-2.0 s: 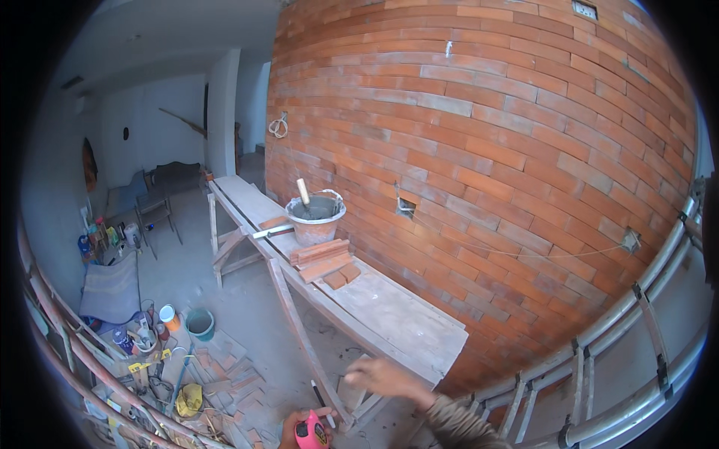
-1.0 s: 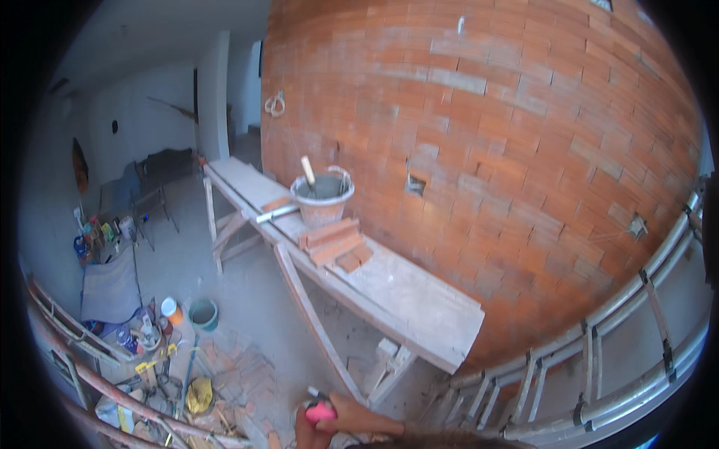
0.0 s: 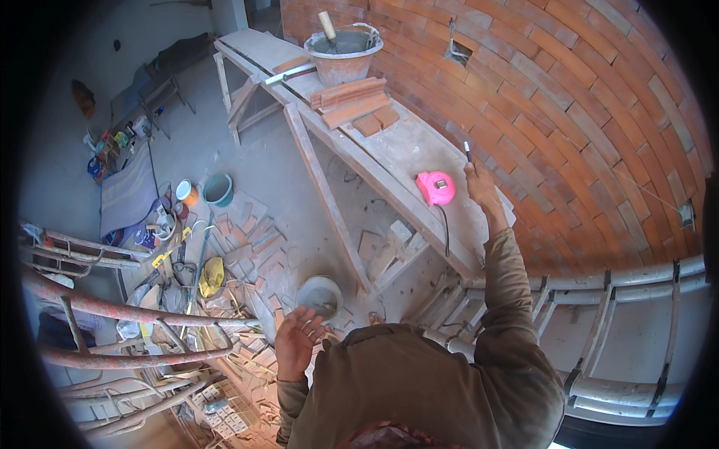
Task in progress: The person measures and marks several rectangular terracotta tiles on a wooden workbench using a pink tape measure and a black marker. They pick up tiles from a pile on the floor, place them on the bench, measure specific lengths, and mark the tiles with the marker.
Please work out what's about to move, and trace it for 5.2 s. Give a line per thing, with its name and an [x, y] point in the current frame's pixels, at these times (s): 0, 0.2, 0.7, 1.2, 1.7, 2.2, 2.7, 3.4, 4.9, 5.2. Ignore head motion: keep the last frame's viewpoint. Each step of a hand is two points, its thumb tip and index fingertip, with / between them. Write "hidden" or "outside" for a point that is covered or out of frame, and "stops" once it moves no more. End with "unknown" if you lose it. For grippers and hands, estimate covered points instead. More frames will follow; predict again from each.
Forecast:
black marker: [469, 155] [467, 196] [455, 207] stops
left hand: [290, 318]/[302, 308] [291, 320]/[302, 310] [324, 351]/[329, 354] [360, 392]/[363, 382] [401, 400]/[409, 374] [369, 406]/[371, 386] [327, 404]/[327, 400] [299, 351]/[304, 349] [274, 231]/[289, 226] [273, 216]/[288, 214]
right hand: [464, 165]/[467, 173] [465, 183]/[467, 185] [382, 309]/[379, 299] [387, 333]/[392, 333] [391, 350]/[393, 348] [387, 347]/[389, 340] [365, 342]/[369, 334] [425, 191]/[436, 167] [338, 119]/[331, 100] [349, 111]/[343, 97]

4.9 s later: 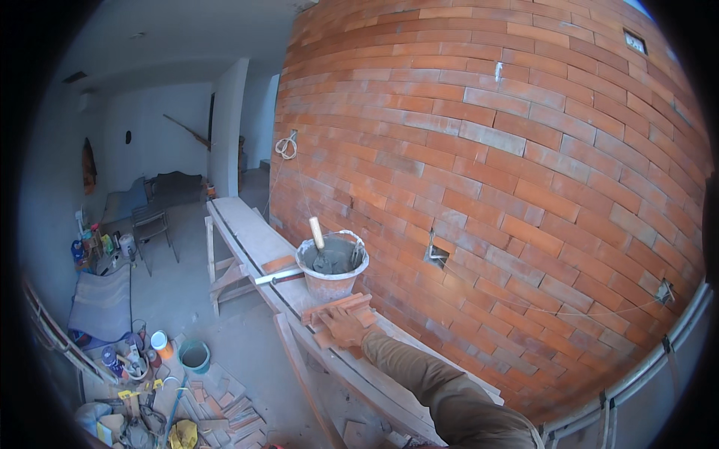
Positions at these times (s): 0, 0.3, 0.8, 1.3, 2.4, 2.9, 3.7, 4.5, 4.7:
pink tape measure: hidden hidden hidden [280, 436] [285, 432] [282, 437] [279, 447] [313, 435] [320, 437]
long terracotta tile: [338, 311] [342, 313] [353, 315] [382, 364] [397, 371] stops
long terracotta tile: [333, 304] [333, 304] [333, 304] [333, 304] [333, 304] [337, 309] [385, 318] [406, 393] [407, 395]
left hand: [268, 430]/[283, 427] [266, 415]/[281, 415] [270, 415]/[284, 416] [266, 418]/[279, 421] [283, 416]/[295, 421] [280, 419]/[291, 423] [260, 431]/[271, 434] [307, 412]/[319, 419] [316, 414]/[329, 420]
right hand: [330, 335]/[323, 315] [338, 323]/[333, 308] [347, 319]/[345, 314] [390, 375]/[392, 372] [352, 327]/[348, 312] [339, 312]/[334, 305] [378, 327]/[373, 321] [415, 406]/[412, 400] [417, 408]/[413, 400]

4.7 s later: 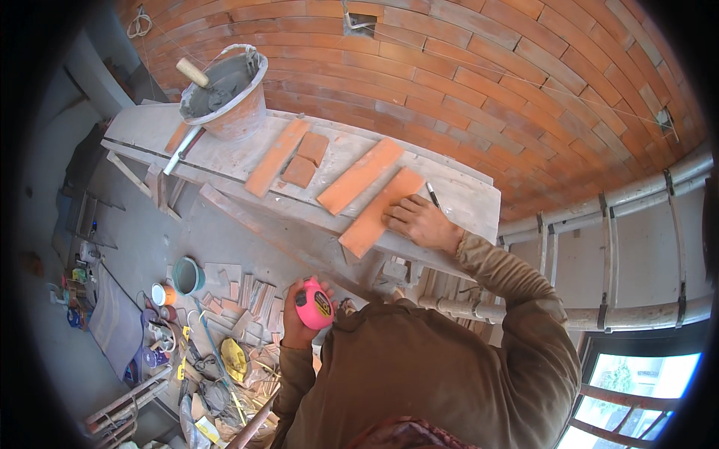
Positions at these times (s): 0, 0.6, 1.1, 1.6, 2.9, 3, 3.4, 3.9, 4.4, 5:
pink tape measure: [315, 305] [349, 314] [319, 315] [320, 300] [325, 287] stops
left hand: [296, 282]/[313, 280] [362, 288]/[356, 278] [331, 287]/[336, 292] [335, 272]/[335, 281] [345, 256]/[347, 266] [344, 257]/[347, 266] [346, 254]/[351, 263] [347, 254]/[350, 262] [349, 256]/[352, 265] [349, 257]/[352, 268]
right hand: [400, 227]/[392, 218] [361, 291]/[361, 290] [409, 194]/[408, 198] [403, 187]/[404, 191] [390, 195]/[397, 201] [391, 195]/[397, 201] [393, 194]/[399, 200] stops

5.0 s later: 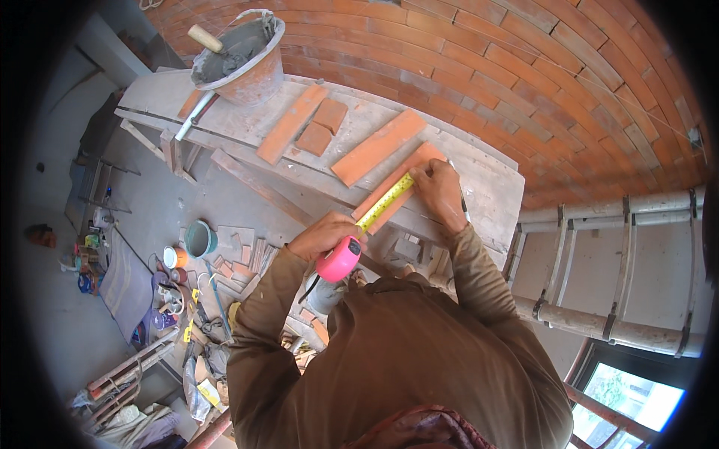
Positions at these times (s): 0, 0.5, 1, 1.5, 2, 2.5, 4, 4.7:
pink tape measure: [338, 259] [336, 258] [334, 287] [338, 302] [329, 304] [341, 311] [426, 374] [433, 400]
left hand: [360, 231]/[363, 242] [357, 230]/[361, 238] [359, 254]/[363, 269] [345, 269]/[356, 279] [310, 288]/[320, 280] [321, 301]/[330, 294] [409, 378]/[410, 373] [421, 403]/[420, 399]
right hand: [415, 171]/[422, 177] [414, 173]/[422, 178] [420, 198]/[426, 203] [387, 214]/[394, 210] [368, 186]/[370, 174] [351, 232]/[348, 223] [423, 306]/[421, 297] [413, 346]/[405, 335]

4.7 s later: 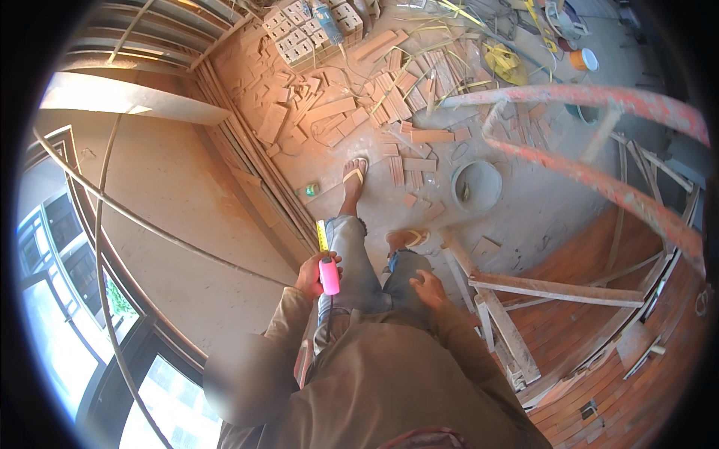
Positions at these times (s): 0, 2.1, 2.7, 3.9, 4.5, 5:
pink tape measure: [329, 276] [391, 208] [331, 205] [403, 218] [392, 253] [375, 251]
medium terracotta tile piece: hidden [389, 68] [403, 160] [566, 395] [470, 276] [408, 152]
left hand: [326, 253]/[335, 254] [390, 189]/[396, 194] [339, 178]/[347, 184] [423, 206]/[423, 210] [403, 230]/[407, 235] [380, 230]/[386, 235]
right hand: [411, 280]/[419, 270] [402, 67]/[394, 72] [434, 170]/[412, 171] [549, 407]/[554, 391] [482, 284]/[472, 279] [407, 151]/[414, 154]

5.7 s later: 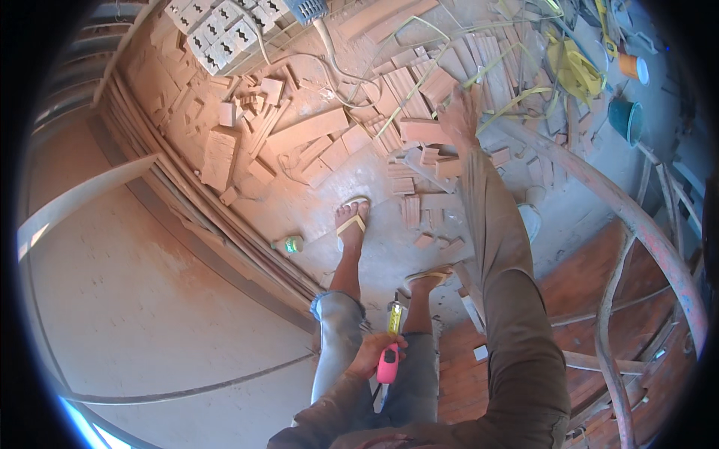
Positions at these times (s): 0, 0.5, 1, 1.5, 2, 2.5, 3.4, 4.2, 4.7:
pink tape measure: [389, 364] [385, 358] [352, 329] [416, 345] [467, 354] [505, 358] [561, 381] [571, 423] [559, 440]
short terracotta tile piece: hidden [475, 100] [472, 352] [568, 427] outside outside outside outside [533, 443]
left hand: [392, 337]/[401, 340] [389, 331]/[397, 334] [370, 300]/[380, 300] [477, 289]/[474, 291] [515, 316]/[508, 317] [521, 352]/[514, 351] [573, 375]/[566, 377] [571, 421]/[565, 416] [557, 438]/[552, 435]
right hand: [439, 105]/[458, 85] [447, 114]/[446, 107] [479, 355]/[482, 349] [557, 434]/[560, 436] outside outside outside outside outside

